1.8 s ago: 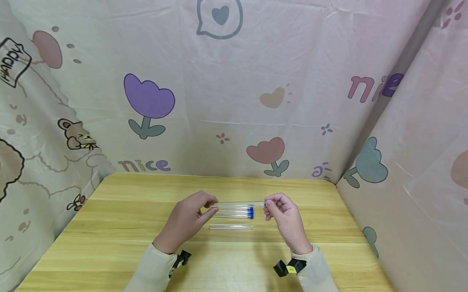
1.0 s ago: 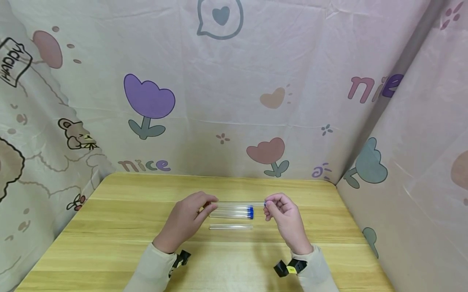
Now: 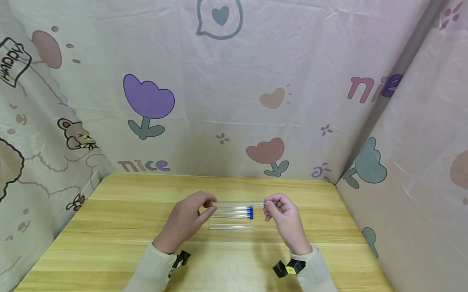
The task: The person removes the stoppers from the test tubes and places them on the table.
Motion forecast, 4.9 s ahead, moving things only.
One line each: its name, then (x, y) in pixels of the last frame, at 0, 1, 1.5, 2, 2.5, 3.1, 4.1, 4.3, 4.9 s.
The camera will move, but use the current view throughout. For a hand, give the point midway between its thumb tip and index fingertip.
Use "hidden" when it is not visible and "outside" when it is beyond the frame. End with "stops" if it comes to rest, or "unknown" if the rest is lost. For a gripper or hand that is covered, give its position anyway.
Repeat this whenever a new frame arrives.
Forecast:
clear test tube: (238, 204) (238, 203) (238, 203) (234, 201) (232, 216) (230, 216) (229, 221) stops
left hand: (211, 207) (212, 207) (211, 206) (209, 204) (210, 212) (206, 212) (204, 224) stops

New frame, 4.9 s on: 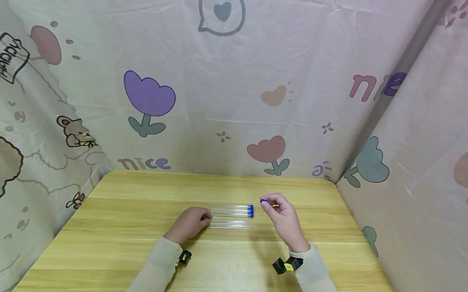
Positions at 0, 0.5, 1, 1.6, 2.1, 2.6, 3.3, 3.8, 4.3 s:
blue stopper: (263, 200) (263, 206) (280, 214) hidden hidden (279, 220) stops
left hand: (206, 223) (205, 212) (205, 215) (205, 216) (204, 216) (203, 216) (205, 214) (204, 216) (204, 218)
right hand: (256, 203) (258, 209) (278, 215) (277, 220) (276, 221) (271, 203) (262, 207) (260, 208) (258, 210)

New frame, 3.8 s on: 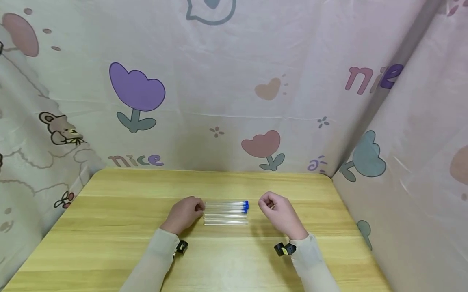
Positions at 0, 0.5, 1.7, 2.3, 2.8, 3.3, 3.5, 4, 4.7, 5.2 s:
clear test tube: (225, 212) (225, 211) (234, 193) (234, 196) (233, 195) (232, 196) (232, 196) stops
blue stopper: (245, 212) (245, 212) (265, 190) (267, 194) (263, 196) (261, 197) stops
left hand: (198, 214) (198, 215) (201, 199) (201, 199) (202, 198) (201, 198) (202, 199) (202, 201) (200, 206) (196, 206)
right hand: (255, 205) (253, 208) (262, 187) (266, 193) (261, 194) (258, 195) stops

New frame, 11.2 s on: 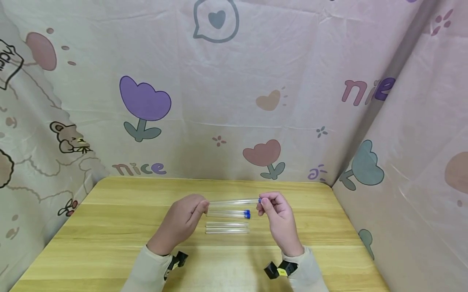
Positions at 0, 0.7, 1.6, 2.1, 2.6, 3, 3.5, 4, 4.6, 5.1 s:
clear test tube: (233, 202) (236, 201) (230, 214) (229, 219) stops
blue stopper: (260, 200) (266, 199) (268, 198) (266, 199) (263, 199) (259, 198) (259, 198) (260, 198) (273, 206) (273, 210)
left hand: (201, 211) (208, 206) (207, 211) (209, 214) (206, 220) (205, 225) (206, 226) (205, 224) (202, 219) (202, 219)
right hand: (258, 200) (262, 198) (264, 198) (262, 198) (257, 199) (252, 200) (253, 200) (254, 199) (269, 208) (270, 217)

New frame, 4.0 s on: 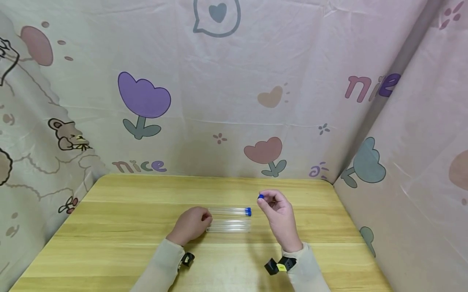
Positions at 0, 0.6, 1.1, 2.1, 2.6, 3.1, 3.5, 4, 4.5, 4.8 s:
blue stopper: (261, 197) (274, 204) (274, 209) (275, 217) hidden hidden hidden hidden hidden hidden
clear test tube: (229, 213) (229, 213) (229, 213) (229, 213) (229, 213) (229, 213) (229, 213) (229, 213) (228, 213) (229, 197)
blue stopper: (249, 214) (249, 214) (249, 214) (249, 214) (249, 214) (249, 214) (249, 214) (248, 213) (248, 216) (250, 197)
left hand: (205, 222) (203, 217) (202, 217) (201, 216) (202, 212) (201, 214) (205, 215) (206, 216) (205, 214) (201, 201)
right hand: (255, 198) (270, 206) (271, 215) (270, 211) (256, 201) (254, 209) stops

